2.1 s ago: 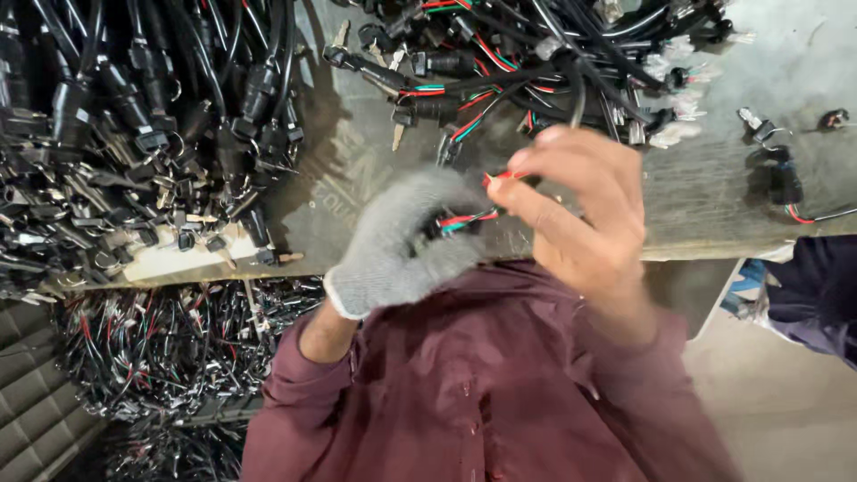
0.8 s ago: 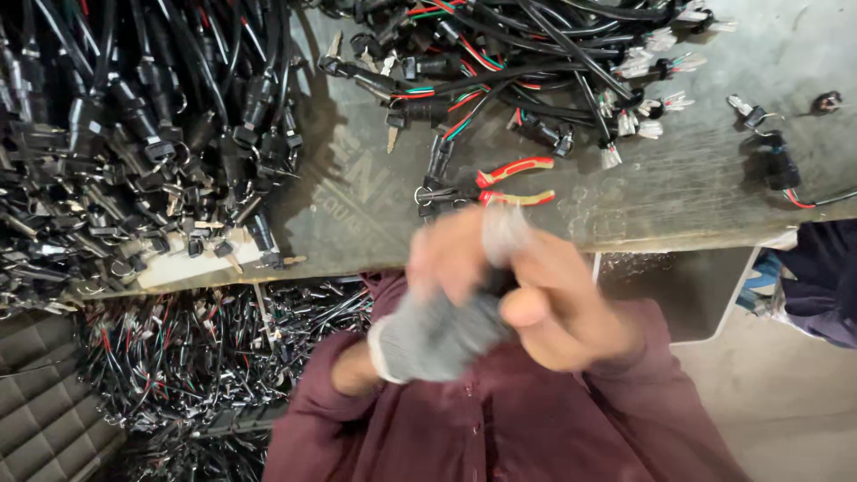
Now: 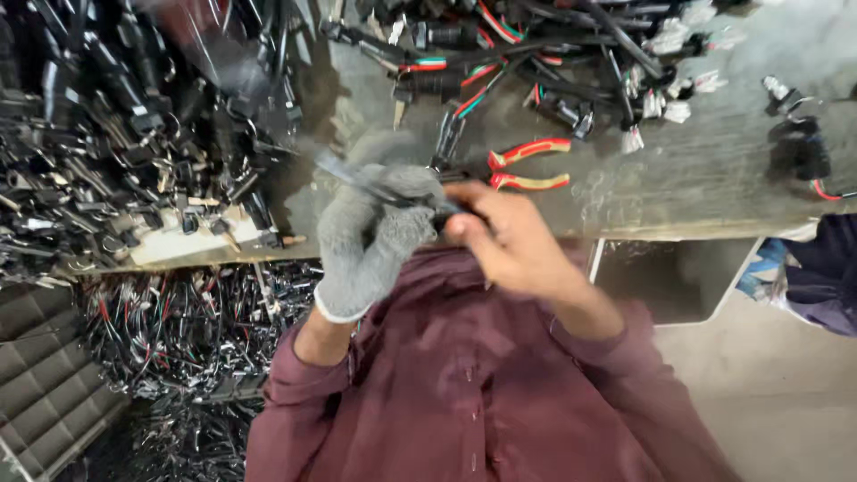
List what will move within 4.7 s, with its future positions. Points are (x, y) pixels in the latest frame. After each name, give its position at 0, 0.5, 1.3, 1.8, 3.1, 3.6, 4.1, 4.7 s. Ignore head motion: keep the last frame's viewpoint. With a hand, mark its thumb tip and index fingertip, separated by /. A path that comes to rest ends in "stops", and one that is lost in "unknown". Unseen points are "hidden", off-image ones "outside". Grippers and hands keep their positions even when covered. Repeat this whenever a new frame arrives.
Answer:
red and yellow pliers: (512, 170) (512, 170) (512, 170) (512, 170) (493, 207) (492, 221) (504, 234) (495, 238)
black ignition switch with cable: (422, 204) (398, 223) (437, 212) (434, 260) (461, 206) (463, 210) (478, 223) (481, 208)
left hand: (426, 211)/(427, 184) (445, 233)/(413, 186) (463, 253)/(479, 218) (475, 280)/(481, 262) (433, 248)/(429, 169) (469, 248)/(432, 182) (477, 269)/(450, 200) (452, 248)/(449, 185)
right hand: (452, 225)/(440, 189) (470, 231)/(453, 191) (470, 234)/(453, 220) (474, 267)/(447, 229) (450, 201)/(486, 175) (484, 231)/(488, 202) (487, 240)/(493, 209) (477, 243)/(498, 216)

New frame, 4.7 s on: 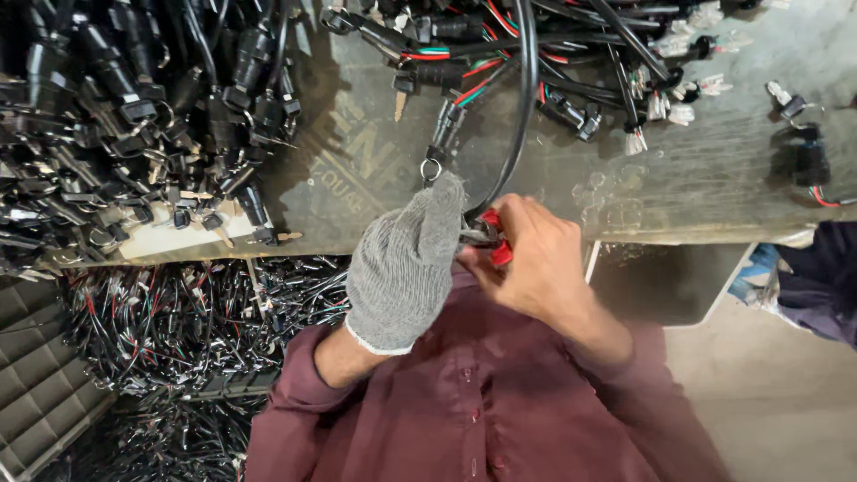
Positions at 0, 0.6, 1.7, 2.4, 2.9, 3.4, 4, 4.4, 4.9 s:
red and yellow pliers: (495, 238) hidden (513, 153) stops
black ignition switch with cable: (482, 208) (491, 249) hidden hidden hidden hidden hidden hidden hidden
black ignition switch with cable: hidden hidden hidden (509, 203) (459, 230) (595, 306) (413, 185) (404, 197) (397, 168)
left hand: (451, 248)/(451, 184) (472, 302)/(477, 220) (430, 161)/(396, 85) (446, 241)/(459, 213) (391, 240)/(427, 209) (556, 331)/(569, 296) (430, 187)/(424, 160) (445, 201)/(407, 122) (442, 185)/(433, 121)

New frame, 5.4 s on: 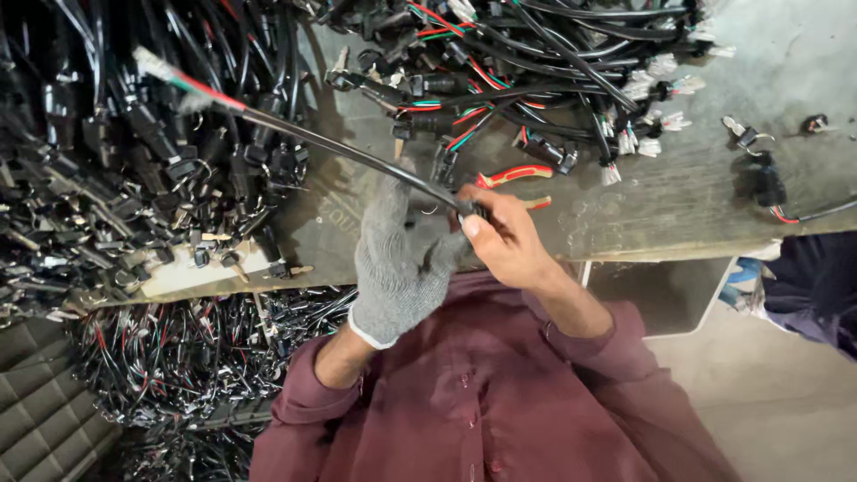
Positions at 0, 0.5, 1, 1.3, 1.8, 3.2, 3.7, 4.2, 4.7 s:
red and yellow pliers: (503, 185) (503, 185) (503, 185) (491, 197) (493, 212) (482, 227) (473, 189) (488, 190) (488, 190)
black ignition switch with cable: (428, 189) (424, 265) (444, 170) (417, 164) (468, 222) (462, 211) (331, 184) (141, 144) (141, 144)
left hand: (458, 243)/(444, 202) (457, 295)/(463, 268) (446, 211)/(448, 173) (418, 212)/(424, 183) (473, 267)/(440, 192) (455, 266)/(439, 195) (323, 229)/(278, 185) (417, 181)/(382, 115) (492, 255)/(505, 231)
right hand: (469, 222)/(459, 221) (464, 273)/(423, 248) (464, 200)/(471, 171) (472, 220)/(496, 172) (485, 221)/(474, 194) (461, 242)/(476, 217) (444, 213)/(470, 160) outside (559, 158)/(530, 156)

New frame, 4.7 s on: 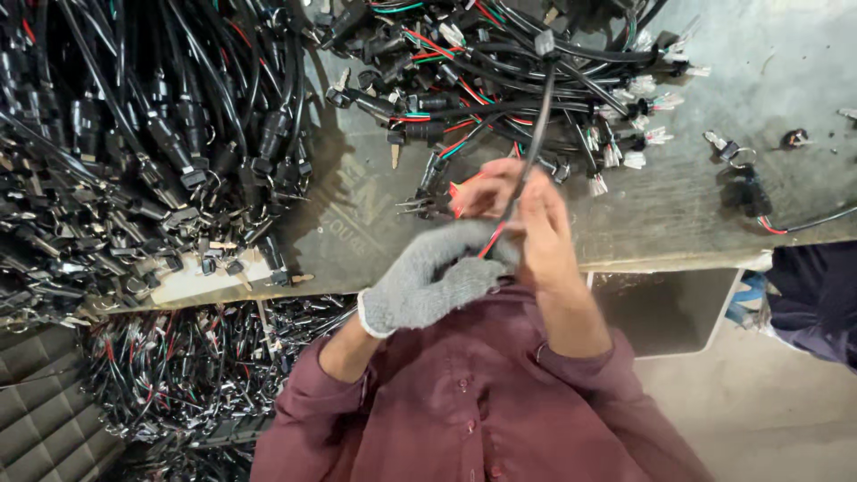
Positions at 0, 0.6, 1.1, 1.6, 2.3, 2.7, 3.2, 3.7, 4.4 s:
red and yellow pliers: (462, 198) (462, 198) (462, 198) (462, 198) (462, 198) (462, 198) (462, 198) (462, 198) (473, 225)
black ignition switch with cable: (502, 228) (424, 250) (522, 322) (422, 205) (412, 227) (426, 207) (417, 283) (412, 182) (449, 237)
left hand: (483, 262)/(497, 239) (349, 227)/(384, 216) (531, 325)/(542, 304) (405, 208)/(428, 176) (445, 250)/(429, 196) (450, 247)/(440, 213) (453, 302)/(460, 271) (420, 217)/(421, 189) (428, 260)/(428, 220)
right hand: (544, 169)/(517, 167) (441, 258)/(454, 252) (617, 280)/(559, 312) (466, 203)/(465, 191) (480, 239)/(461, 205) (468, 240)/(455, 240) (465, 285)/(429, 259) (443, 240)/(460, 184) (456, 237)/(475, 219)

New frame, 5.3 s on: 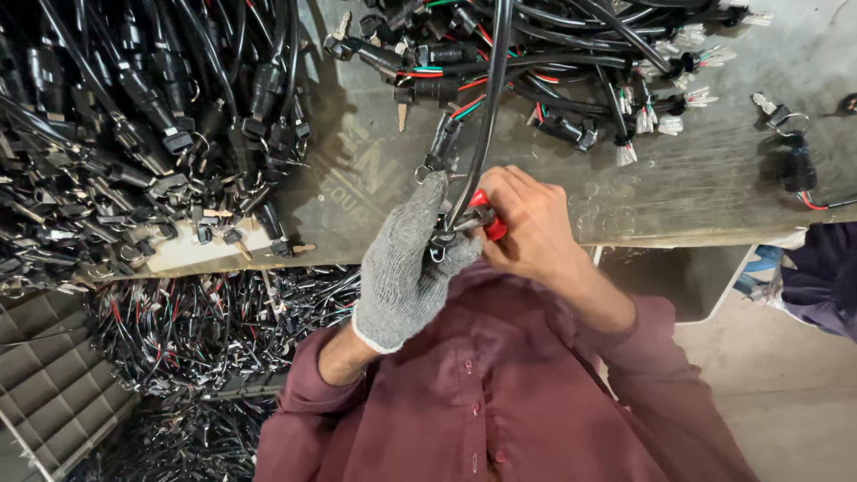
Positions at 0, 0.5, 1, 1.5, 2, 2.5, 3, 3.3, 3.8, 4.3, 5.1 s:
red and yellow pliers: (486, 217) (497, 223) (485, 224) (474, 203) (507, 172) stops
black ignition switch with cable: (458, 212) (465, 209) (479, 195) (457, 184) (225, 110) stops
black ignition switch with cable: hidden hidden hidden hidden hidden hidden (349, 207) (468, 198) (427, 256) (538, 294) (417, 187)
black ignition switch with curved cable: hidden hidden hidden hidden hidden (506, 94) (616, 76) (681, 65) stops
left hand: (467, 247)/(436, 182) (440, 239)/(438, 183) (457, 259)/(454, 183) (447, 217)/(431, 154) (308, 172)/(231, 110) (457, 159)/(416, 68) (349, 227)/(371, 221) (444, 249)/(458, 241) (384, 217)/(401, 193) (557, 335)/(549, 267) (438, 199)/(434, 168)
right hand: (472, 227)/(479, 196) (482, 231)/(497, 205) (467, 231)/(475, 199) (463, 206)/(475, 182) (513, 6)/outside (598, 112)/(570, 105) (652, 8)/(651, 1) (462, 188)/(446, 202) (451, 271)/(453, 259) (742, 298)/(627, 310) (469, 225)/(466, 178)

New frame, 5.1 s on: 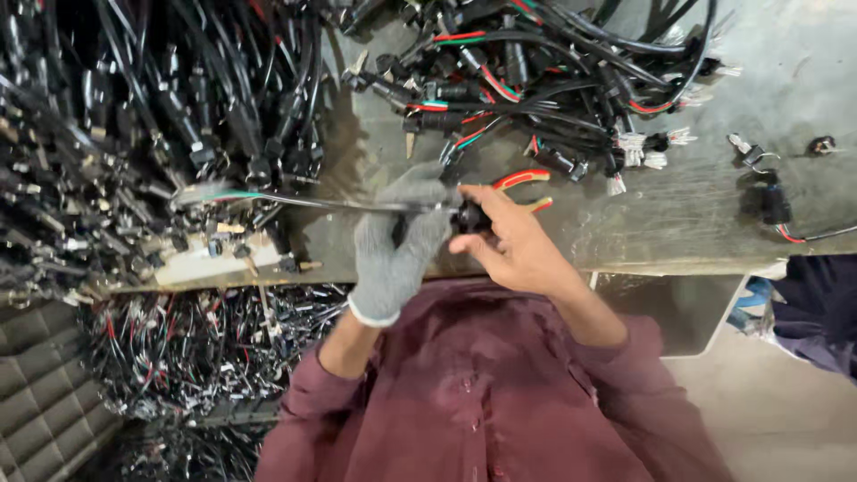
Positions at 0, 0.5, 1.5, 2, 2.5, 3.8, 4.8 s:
red and yellow pliers: (516, 191) (516, 191) (516, 191) (516, 191) (503, 192) (497, 250) (480, 241)
black ignition switch with cable: (422, 209) (425, 221) (449, 202) (439, 185) (440, 200) (472, 240) (467, 223)
left hand: (441, 220)/(439, 191) (463, 243)/(435, 192) (475, 250)/(484, 208) (462, 235)/(466, 208) (435, 234)/(443, 212) (455, 270)/(438, 220) (448, 261)/(437, 209)
right hand: (469, 248)/(468, 203) (491, 238)/(470, 205) (476, 232)/(458, 220) (472, 222)/(474, 195) (488, 216)/(513, 179) (488, 257)/(497, 236) (462, 244)/(479, 221)

